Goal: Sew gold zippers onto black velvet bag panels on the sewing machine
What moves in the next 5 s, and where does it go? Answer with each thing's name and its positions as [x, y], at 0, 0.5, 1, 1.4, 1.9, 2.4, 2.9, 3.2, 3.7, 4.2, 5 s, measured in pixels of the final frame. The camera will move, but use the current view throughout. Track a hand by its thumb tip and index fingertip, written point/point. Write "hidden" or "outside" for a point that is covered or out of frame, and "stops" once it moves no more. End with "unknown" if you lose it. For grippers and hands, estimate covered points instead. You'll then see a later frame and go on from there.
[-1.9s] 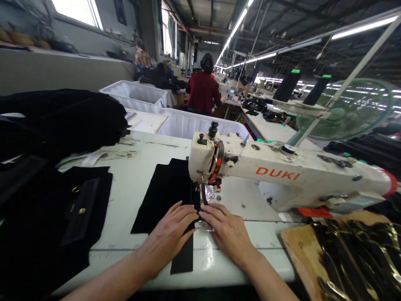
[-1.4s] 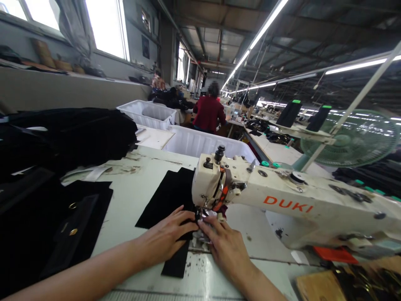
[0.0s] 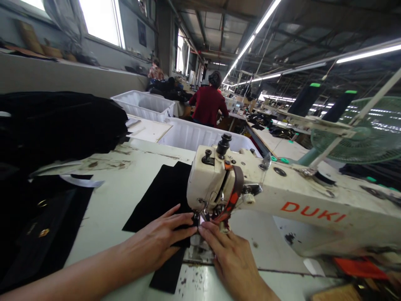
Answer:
small metal thread snips: hidden hidden hidden hidden hidden hidden [229, 235] outside outside hidden hidden
left hand: [173, 243]/[200, 231] [188, 230]/[197, 226] [178, 236]/[202, 230] [176, 241]/[201, 233] [180, 239]/[202, 233] [181, 243]/[200, 233] [199, 225]/[200, 220] [201, 262]/[198, 273] outside outside [192, 216]/[193, 217]
right hand: [222, 252]/[200, 229] [209, 247]/[196, 231] [213, 246]/[196, 230] [218, 245]/[200, 229] [217, 245]/[199, 226] [214, 240]/[204, 234] [204, 228]/[204, 234] outside outside outside [220, 217]/[217, 219]

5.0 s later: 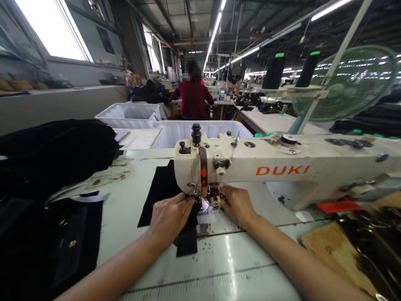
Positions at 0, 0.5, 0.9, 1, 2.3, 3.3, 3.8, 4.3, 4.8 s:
left hand: [193, 201]/[194, 202] [194, 207]/[200, 205] [199, 206]/[201, 207] [197, 202]/[197, 204] [195, 199]/[195, 201] [195, 202]/[198, 206] [195, 200]/[198, 203] stops
right hand: [218, 197]/[217, 198] [205, 202]/[204, 213] [204, 205]/[206, 213] [207, 204]/[210, 211] [201, 202]/[205, 202] unknown

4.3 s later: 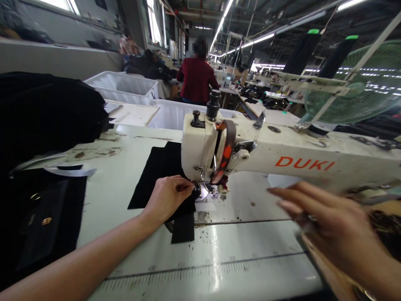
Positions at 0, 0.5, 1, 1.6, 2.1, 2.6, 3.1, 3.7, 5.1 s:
black velvet panel with gold zipper: [160, 173] [160, 173] [160, 173] [160, 173] [160, 173] [160, 173] [160, 173] [163, 178] [161, 190]
left hand: [193, 187]/[195, 189] [194, 186]/[196, 189] [195, 186]/[196, 188] [194, 186]/[194, 190] [194, 186]/[193, 191] [195, 186]/[194, 192] [194, 187]/[197, 190] [193, 211]/[195, 196] [186, 224]/[201, 214]

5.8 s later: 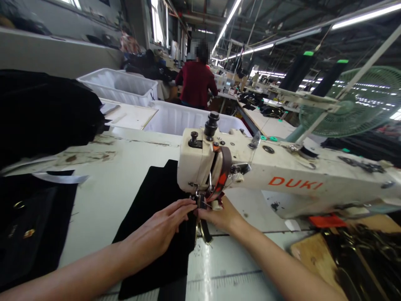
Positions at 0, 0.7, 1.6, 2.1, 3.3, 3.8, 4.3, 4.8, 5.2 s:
black velvet panel with gold zipper: [160, 222] [163, 239] [174, 261] [173, 263] [172, 255] [173, 255] [161, 229] [156, 202] [156, 189]
small metal thread snips: [215, 221] [209, 217] [227, 245] [258, 276] [228, 283] [228, 285] [217, 250] [213, 238] [202, 224]
left hand: [179, 220]/[199, 207] [187, 219]/[204, 215] [199, 245]/[219, 233] [209, 272]/[220, 240] outside outside [182, 287]/[211, 272] [174, 239]/[194, 227] [173, 222]/[192, 214]
right hand: [196, 213]/[201, 214] [195, 229]/[205, 230] [210, 255]/[223, 267] [234, 267]/[234, 274] [212, 287]/[210, 263] [212, 284]/[211, 262] [209, 245]/[202, 232] [201, 234]/[196, 218] [200, 216]/[192, 206]

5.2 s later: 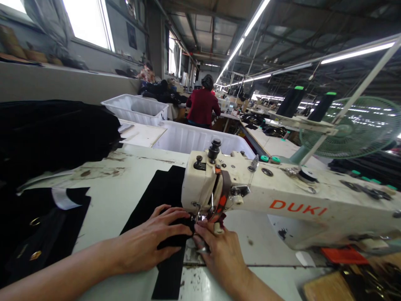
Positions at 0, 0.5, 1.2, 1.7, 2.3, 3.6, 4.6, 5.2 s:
left hand: [173, 245]/[193, 236] [171, 248]/[194, 234] [176, 245]/[195, 233] [184, 242]/[200, 239] [180, 243]/[197, 241] [176, 242]/[197, 234] [169, 238]/[196, 227] [173, 236]/[196, 227]
right hand: [201, 240]/[194, 228] [202, 241]/[192, 230] [199, 240]/[208, 227] [205, 233]/[206, 233] [221, 217]/[219, 216] [200, 237]/[194, 230] [201, 235]/[195, 224] [203, 237]/[193, 224]

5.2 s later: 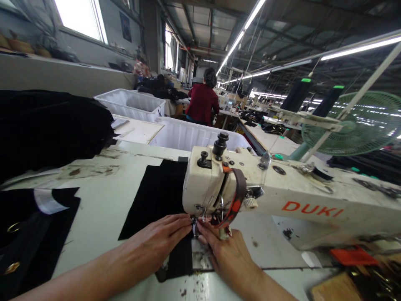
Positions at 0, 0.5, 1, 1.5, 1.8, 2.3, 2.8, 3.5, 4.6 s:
black velvet panel with gold zipper: [160, 205] [163, 201] outside outside [245, 299] [241, 287] [237, 285] [239, 280] outside
small metal thread snips: hidden hidden outside outside outside outside [219, 289] [208, 286] [213, 286]
left hand: [173, 239]/[198, 229] [181, 223]/[187, 206] outside outside outside outside/[218, 282] outside/[206, 276] [190, 240]/[198, 242] [176, 238]/[175, 231]
right hand: [205, 239]/[195, 226] [205, 238]/[200, 230] outside/[196, 296] outside/[206, 275] outside/[202, 271] [215, 297]/[200, 268] [210, 278]/[198, 253] [210, 275]/[197, 248] [207, 275]/[202, 258]

